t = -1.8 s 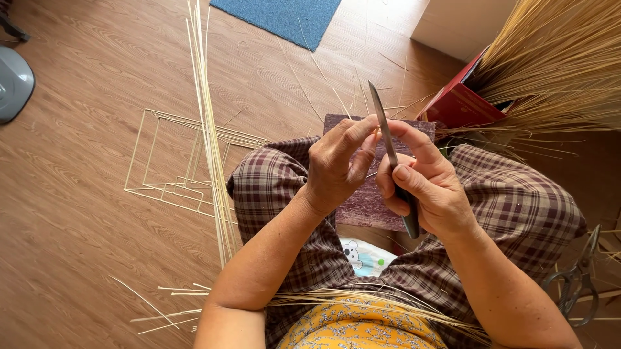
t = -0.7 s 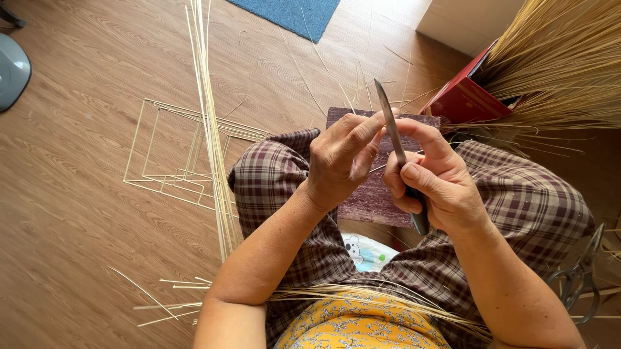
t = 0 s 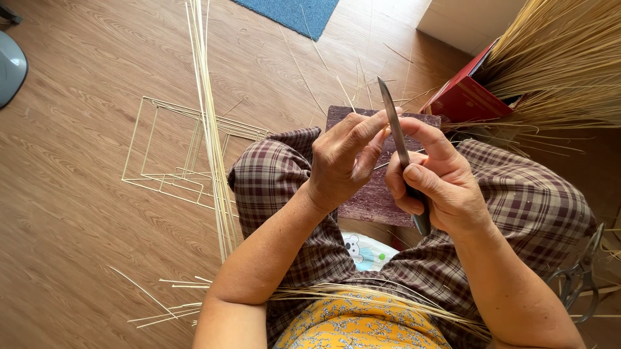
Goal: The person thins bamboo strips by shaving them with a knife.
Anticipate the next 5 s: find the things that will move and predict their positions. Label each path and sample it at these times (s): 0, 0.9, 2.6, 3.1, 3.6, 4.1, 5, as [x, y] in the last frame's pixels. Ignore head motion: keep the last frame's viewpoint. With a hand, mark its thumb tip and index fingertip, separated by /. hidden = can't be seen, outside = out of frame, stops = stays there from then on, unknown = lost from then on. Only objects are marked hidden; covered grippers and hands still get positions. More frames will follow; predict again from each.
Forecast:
knife with black handle: [404, 158] [399, 149] [409, 119] [436, 119] [445, 117] [432, 106] [400, 118]
thin bamboo strip: [387, 129] [386, 125] [238, 182] [165, 146] [243, 115] [360, 68] [388, 85]
left hand: [385, 129]/[389, 107] [386, 126]/[386, 104] [94, 271]/[98, 260] unknown
right hand: [414, 166]/[398, 120] [405, 157]/[397, 115] [396, 117]/[400, 86] [428, 108]/[435, 83] [444, 96]/[449, 81] [434, 90]/[430, 63] [411, 129]/[399, 78]

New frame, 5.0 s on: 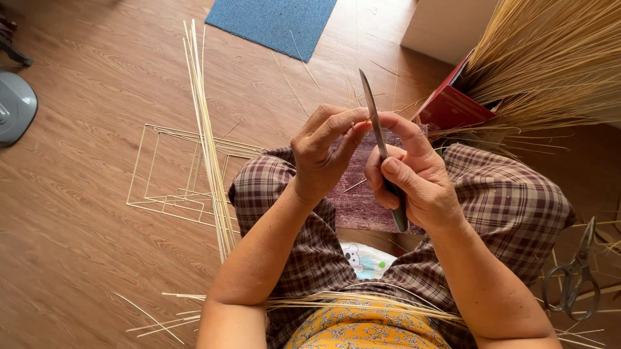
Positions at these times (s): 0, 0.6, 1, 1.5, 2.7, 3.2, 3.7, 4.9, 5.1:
knife with black handle: [382, 150] [381, 152] [382, 154] [379, 155] [380, 152] [403, 140] [416, 129] [474, 264] [425, 266]
thin bamboo strip: [370, 122] [367, 122] [366, 125] [363, 126] [362, 122] [347, 113] [385, 168] [327, 246] [324, 256]
left hand: [369, 126]/[367, 111] [367, 125]/[366, 110] [366, 126]/[364, 112] [362, 127]/[363, 114] [363, 124]/[360, 115] [346, 118]/[346, 113] [393, 223]/[402, 217] [59, 296]/[42, 283] [78, 251]/[74, 239]
right hand: [393, 160]/[379, 115] [390, 158]/[377, 115] [391, 158]/[377, 118] [388, 160]/[372, 119] [397, 148]/[368, 113] [406, 141]/[375, 127] [406, 117]/[394, 124] [463, 255]/[465, 240] [412, 274]/[419, 260]

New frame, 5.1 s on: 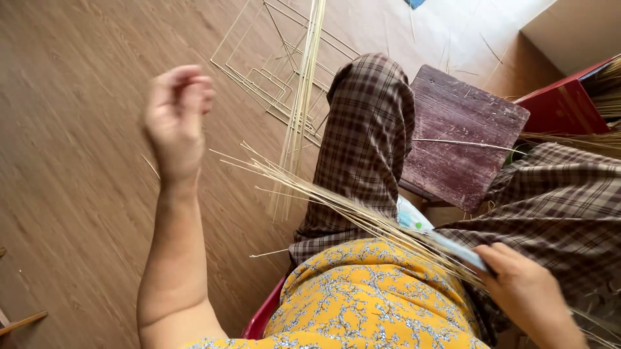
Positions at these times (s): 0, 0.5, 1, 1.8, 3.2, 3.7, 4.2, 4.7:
knife with black handle: [480, 262] [472, 270] [473, 265] [489, 260] outside [610, 89] [606, 84] [594, 87]
thin bamboo strip: hidden [303, 82] [302, 82] [248, 77] [528, 33] [569, 75] [592, 52] [596, 44]
left hand: [197, 82]/[195, 70] [309, 83]/[297, 87] [294, 85]/[295, 89] [248, 81]/[246, 70] outside [548, 39]/[554, 19] [585, 63]/[610, 38] [586, 53]/[612, 27]
right hand: [464, 264]/[475, 254] [455, 270]/[458, 247] [454, 266]/[458, 245] [470, 261]/[477, 240] [599, 119]/[604, 100] [575, 79]/[557, 72] outside/[587, 46] [612, 90]/[613, 38]

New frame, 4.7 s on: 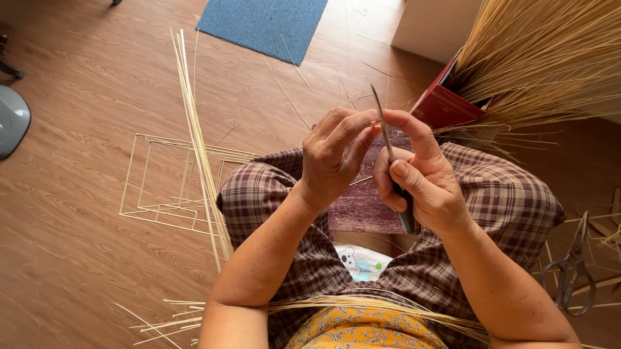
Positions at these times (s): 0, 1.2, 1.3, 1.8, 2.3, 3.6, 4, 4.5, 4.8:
knife with black handle: [391, 160] [384, 165] [385, 165] [384, 159] [382, 156] [400, 127] [409, 116] [427, 117] [437, 116]
thin bamboo strip: [376, 125] [370, 131] [370, 130] [370, 127] [369, 121] [303, 175] [206, 222] [190, 199] [202, 181]
left hand: [377, 128]/[378, 111] [373, 132]/[376, 114] [374, 133]/[375, 114] [368, 131]/[373, 111] [368, 127]/[374, 113] [186, 290]/[207, 258] outside unknown
right hand: [400, 164]/[387, 113] [393, 164]/[378, 124] [394, 162]/[379, 123] [390, 150]/[377, 122] [386, 144]/[374, 118] [390, 120]/[401, 80] [400, 108]/[417, 73] [421, 100]/[433, 72] [434, 95]/[442, 76]

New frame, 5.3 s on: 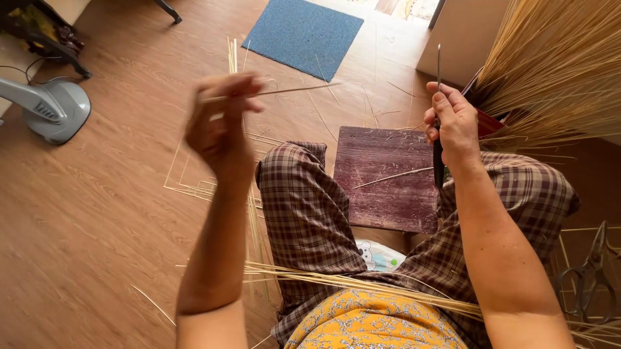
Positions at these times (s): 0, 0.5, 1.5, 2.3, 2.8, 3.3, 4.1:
knife with black handle: [439, 118] [414, 106] [387, 118] stops
thin bamboo strip: [286, 90] [375, 56] [372, 87] [369, 91] [367, 90] [370, 92] [381, 89]
left hand: [236, 94]/[251, 95] [377, 79]/[382, 60] [375, 94]/[379, 73] [374, 96]/[376, 75] [369, 96]/[373, 76] [369, 98]/[375, 82] [376, 95]/[380, 79]
right hand: [437, 92]/[428, 87] [422, 98]/[408, 67] [395, 114]/[381, 87] [393, 114]/[380, 88] [387, 109]/[378, 88] [393, 105]/[381, 86] [383, 113]/[379, 89]

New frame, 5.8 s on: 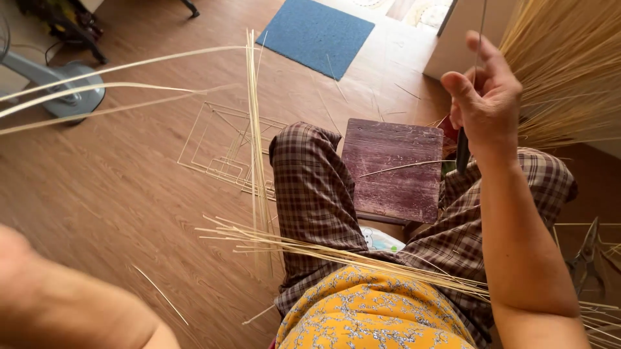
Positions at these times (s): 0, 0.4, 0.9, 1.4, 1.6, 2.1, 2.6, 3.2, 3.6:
knife with black handle: [473, 92] [285, 91] [515, 208] [447, 251] [443, 259] [461, 245] [454, 241] [458, 239] [457, 237]
thin bamboo strip: [107, 85] [141, 136] [323, 210] [364, 226] [354, 247] hidden hidden hidden hidden
thin bamboo strip: hidden hidden hidden hidden hidden hidden [254, 165] [218, 170] [176, 181]
left hand: outside/[10, 157] outside/[20, 244] [113, 199]/[133, 199] [287, 217]/[280, 188] [303, 242]/[297, 223] [246, 173]/[244, 170] [257, 166]/[255, 172] [214, 175]/[217, 183] [175, 178]/[174, 177]
right hand: [450, 82]/[468, 41] [281, 121]/[283, 77] [479, 201]/[484, 194] [437, 256]/[440, 247] [433, 266]/[443, 262] [449, 254]/[445, 236] [440, 250]/[436, 235] [442, 248]/[440, 232] [446, 244]/[441, 225]

